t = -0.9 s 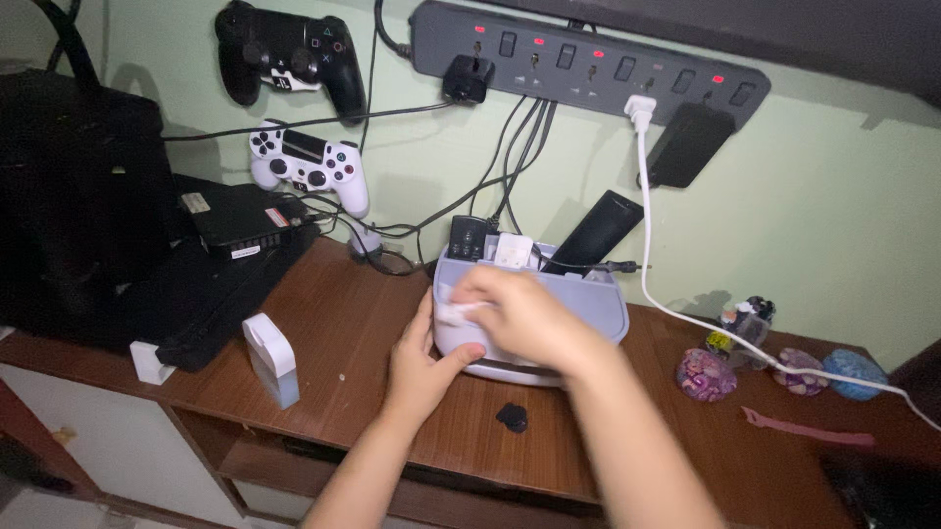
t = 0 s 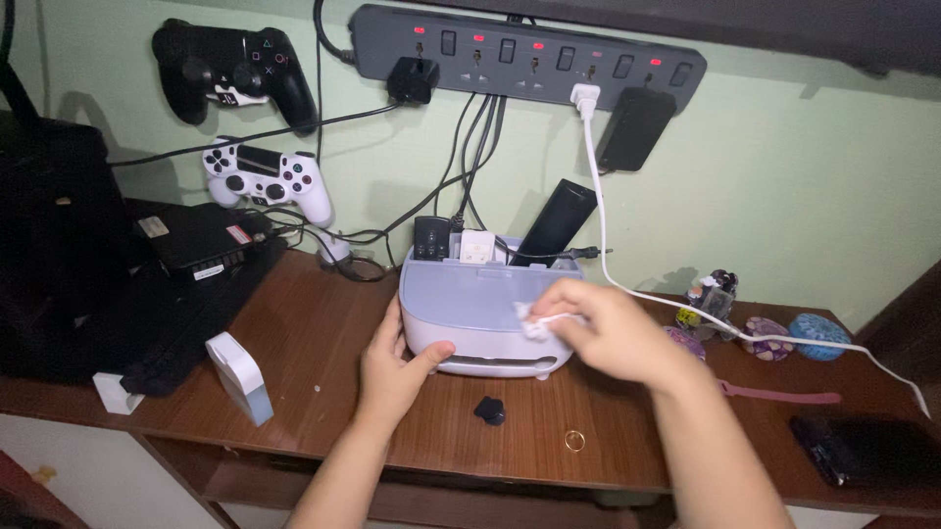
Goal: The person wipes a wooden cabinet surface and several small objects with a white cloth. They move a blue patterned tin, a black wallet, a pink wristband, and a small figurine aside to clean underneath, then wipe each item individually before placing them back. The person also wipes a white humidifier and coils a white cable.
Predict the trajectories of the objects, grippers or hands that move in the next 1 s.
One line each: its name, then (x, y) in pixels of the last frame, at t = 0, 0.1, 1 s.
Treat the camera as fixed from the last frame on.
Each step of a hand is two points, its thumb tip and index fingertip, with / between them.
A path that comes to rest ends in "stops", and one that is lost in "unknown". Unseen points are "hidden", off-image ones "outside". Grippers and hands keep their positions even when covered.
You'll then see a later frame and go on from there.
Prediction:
white cloth: (535, 322) (553, 318) (398, 277)
right hand: (553, 323)/(536, 317) (566, 321)/(551, 310) (416, 277)/(408, 257)

